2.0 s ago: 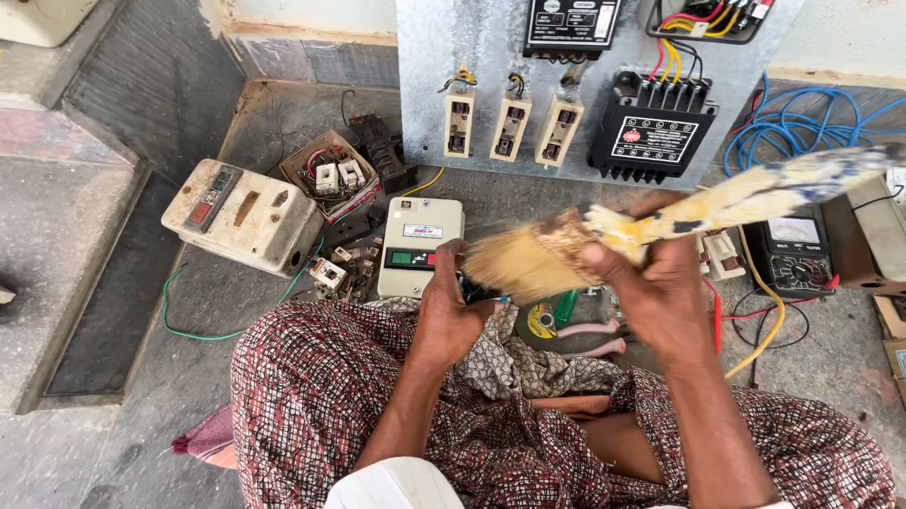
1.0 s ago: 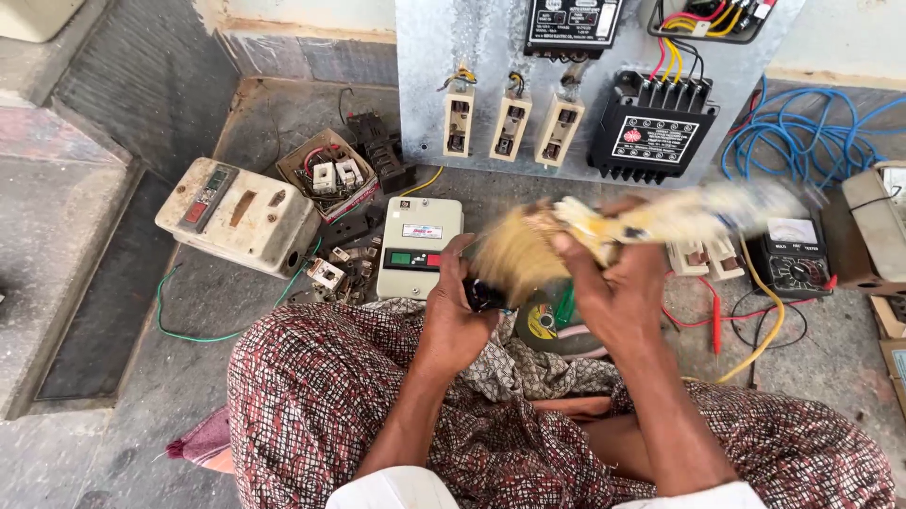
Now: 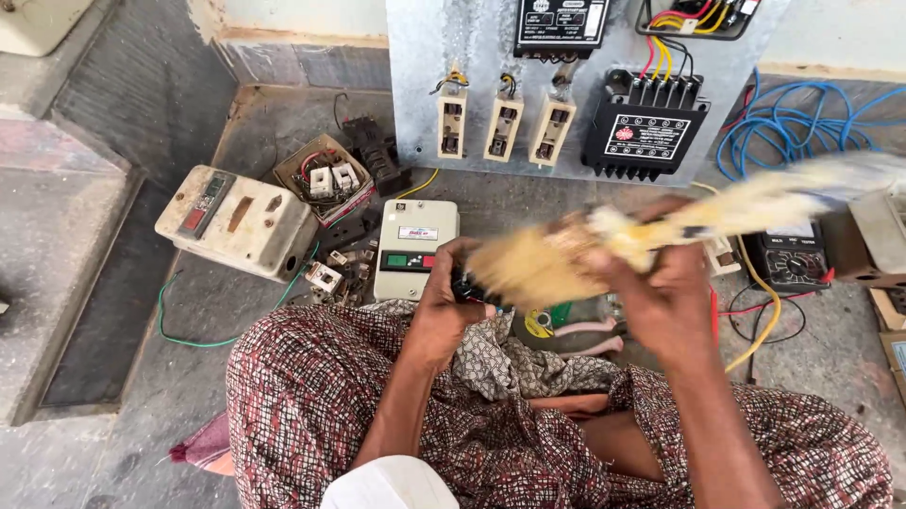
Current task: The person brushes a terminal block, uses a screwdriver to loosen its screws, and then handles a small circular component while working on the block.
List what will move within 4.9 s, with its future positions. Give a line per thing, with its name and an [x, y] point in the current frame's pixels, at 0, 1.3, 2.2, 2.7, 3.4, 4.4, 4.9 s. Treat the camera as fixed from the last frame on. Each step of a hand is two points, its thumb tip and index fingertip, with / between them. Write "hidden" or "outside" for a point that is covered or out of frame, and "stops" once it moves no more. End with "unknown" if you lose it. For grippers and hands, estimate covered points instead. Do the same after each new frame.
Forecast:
wide paintbrush with worn handle: [637, 235] [702, 272] [683, 287] stops
black terminal block top: [471, 284] [635, 307] [529, 285] [523, 271] [528, 262] [515, 266] [518, 267]
left hand: [494, 317]/[479, 242] [652, 315]/[637, 283] [508, 294]/[527, 264] [504, 278]/[516, 235] [506, 280]/[509, 246] [519, 289]/[505, 231] [513, 293]/[513, 229]
right hand: [592, 255]/[627, 233] [702, 272]/[732, 247] [556, 301]/[557, 275] [535, 303]/[548, 270] [546, 275]/[553, 241] [528, 256]/[532, 241] [529, 255]/[532, 237]

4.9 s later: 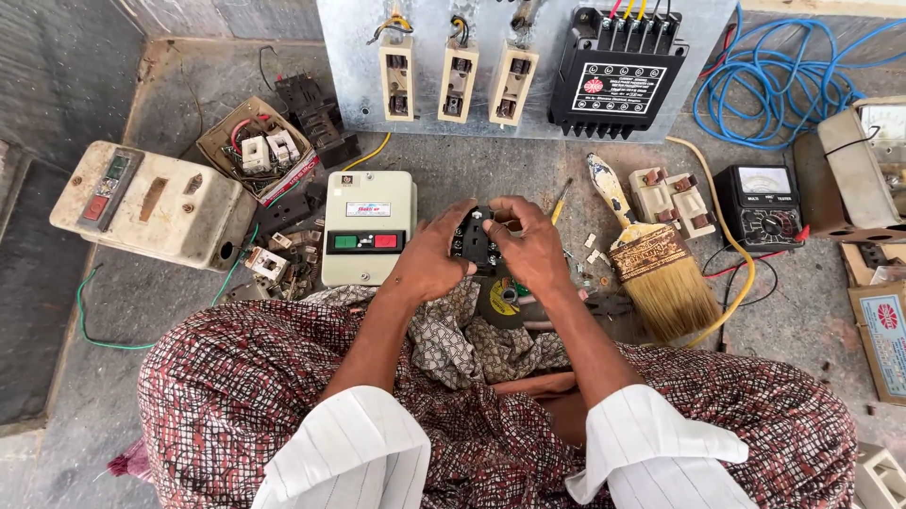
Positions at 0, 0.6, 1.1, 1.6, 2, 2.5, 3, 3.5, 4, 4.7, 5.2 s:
small flat metal strip: hidden hidden hidden hidden hidden [531, 262] [488, 275] [487, 282] [482, 248] [455, 223] [452, 223]
left hand: [471, 271]/[468, 200] [464, 264]/[479, 200] [495, 256]/[439, 205] [485, 273]/[459, 212] [469, 253]/[457, 218] [495, 274]/[492, 254] [490, 283]/[481, 262] [470, 277]/[470, 274] [461, 254]/[465, 241] [451, 226]/[453, 220] [453, 224]/[450, 221]
right hand: [487, 227]/[490, 207] [487, 248]/[504, 220] [492, 241]/[494, 197] [569, 245]/[575, 240] [563, 275]/[593, 276] [546, 276]/[556, 273] [507, 292]/[514, 286] [500, 289]/[506, 283] [500, 254]/[504, 233] [462, 221]/[465, 209] [460, 221]/[467, 213]

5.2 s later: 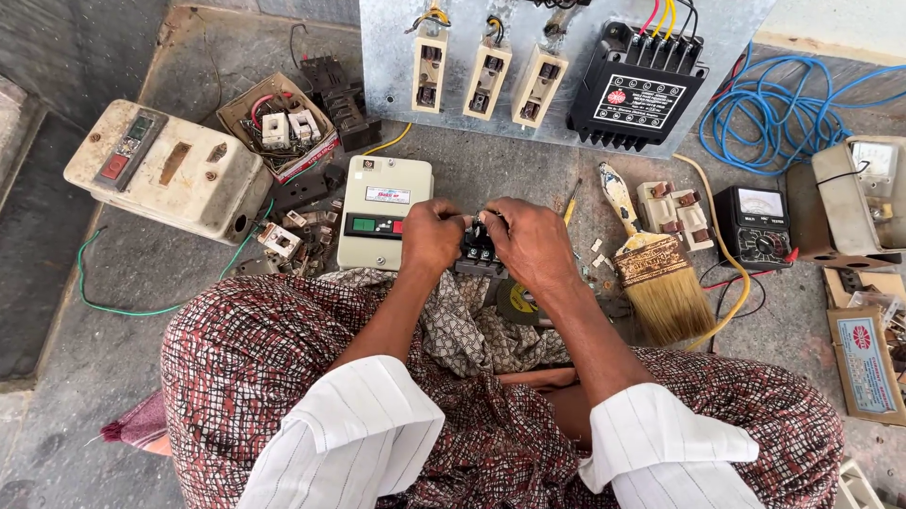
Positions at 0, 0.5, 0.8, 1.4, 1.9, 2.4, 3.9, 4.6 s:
green-handled screwdriver: [569, 212] [569, 212] [569, 212] [569, 212] [569, 212] [569, 212] [555, 244] [531, 160]
small flat metal strip: [471, 218] [474, 219] [472, 221] [474, 221] [472, 223] hidden [488, 198] [487, 195]
left hand: [470, 219]/[466, 216] [470, 219]/[465, 218] [470, 222]/[469, 220] [471, 224]/[468, 223] [467, 227]/[461, 210] [459, 232]/[471, 215] [464, 236]/[471, 227] [468, 235]/[471, 222]
right hand: [483, 217]/[489, 210] [483, 207]/[492, 211] [483, 207]/[491, 209] [480, 211]/[490, 213] [479, 217]/[488, 211] [475, 212]/[488, 214] [589, 256]/[552, 232] [516, 173]/[537, 148]

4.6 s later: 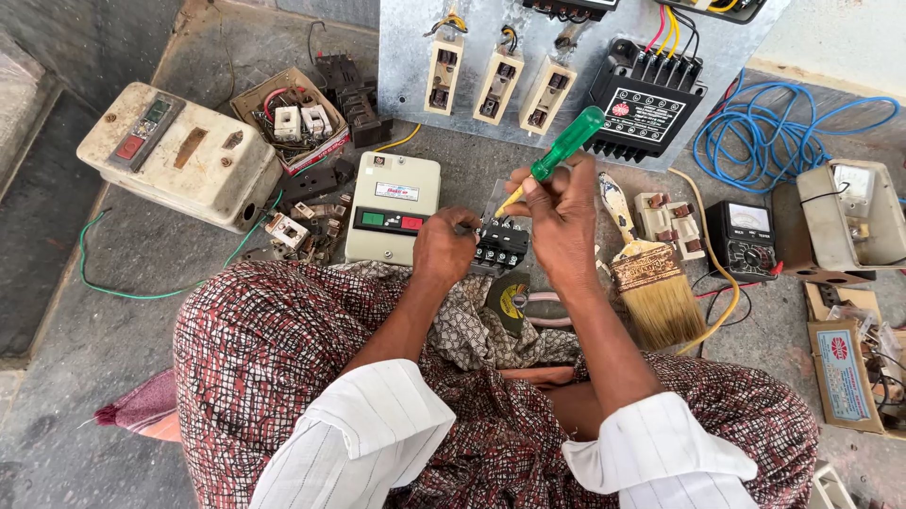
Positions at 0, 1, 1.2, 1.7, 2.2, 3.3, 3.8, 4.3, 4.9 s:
green-handled screwdriver: [545, 165] [517, 171] [512, 173] [505, 181] [517, 184] stops
right hand: [528, 178]/[549, 155] [497, 193]/[506, 167] [488, 192]/[507, 182] [476, 200]/[497, 200] [485, 200]/[495, 192] [487, 209]/[492, 201] [487, 206]/[497, 196] [487, 213]/[492, 210] [483, 208]/[484, 192]

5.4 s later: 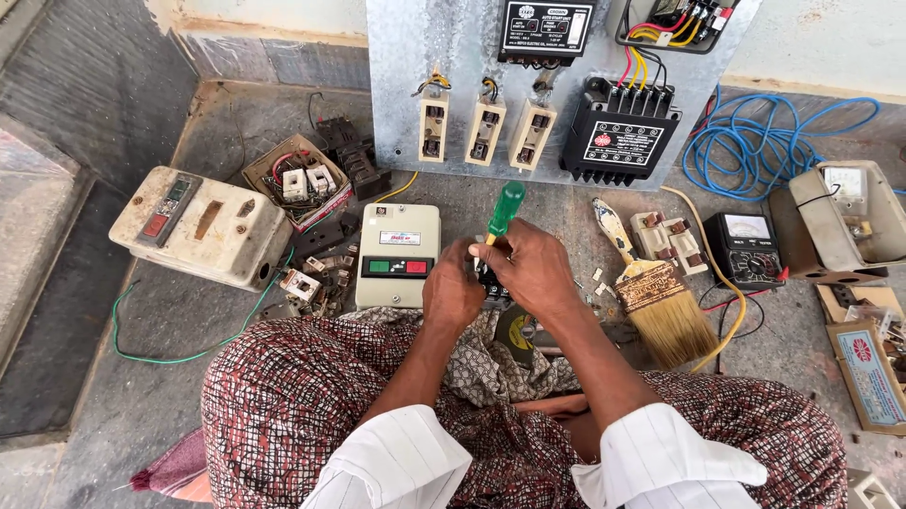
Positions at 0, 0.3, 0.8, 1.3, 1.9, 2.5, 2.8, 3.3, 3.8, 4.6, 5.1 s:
left hand: [466, 271]/[471, 243] [466, 273]/[474, 248] [467, 274]/[479, 243] [466, 274]/[477, 250] [465, 277]/[474, 240] [466, 278]/[475, 246] [467, 276]/[479, 245] [484, 263]/[482, 251] [480, 260]/[483, 257] [481, 277]/[475, 252] [482, 282]/[473, 251]
right hand: [480, 251]/[499, 248] [481, 252]/[495, 248] [481, 244]/[478, 232] [478, 250]/[502, 251] [480, 250]/[485, 243] [479, 244]/[474, 240] [476, 240]/[476, 230] [478, 249]/[483, 243] [478, 231]/[526, 159] [487, 222]/[477, 159] [488, 222]/[480, 170]

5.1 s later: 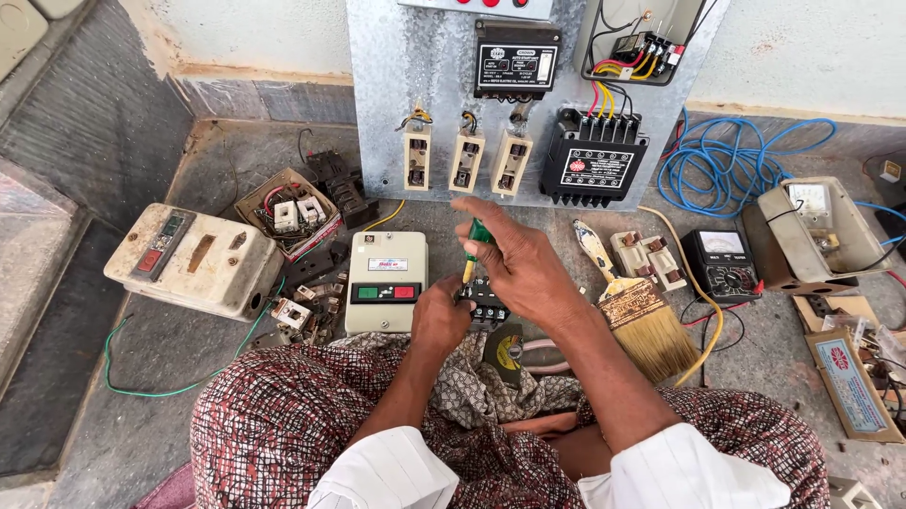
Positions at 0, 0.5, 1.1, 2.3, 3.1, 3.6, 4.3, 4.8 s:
black terminal block top: [484, 297] [486, 296] [489, 298] [489, 300] [491, 301] [496, 300] [513, 303] [513, 303]
terminal block base with metal contacts: [487, 314] [486, 313] [488, 315] [487, 318] [489, 321] [495, 316] [508, 318] hidden
green-handled screwdriver: [473, 252] [474, 252] [475, 247] [528, 239] [564, 296] [565, 300] [553, 301] [566, 306]
left hand: [470, 304]/[461, 274] [477, 270]/[467, 260] [476, 275]/[471, 273] [456, 319]/[471, 272] [469, 270]/[459, 235] [482, 321]/[467, 271] [490, 311]/[497, 299] [520, 354]/[512, 312]
right hand: [468, 246]/[458, 199] [470, 248]/[459, 202] [472, 242]/[464, 190] [540, 218]/[562, 178] [607, 295]/[608, 297] [613, 303]/[608, 303] [587, 296]/[588, 299] [567, 300]/[559, 302]

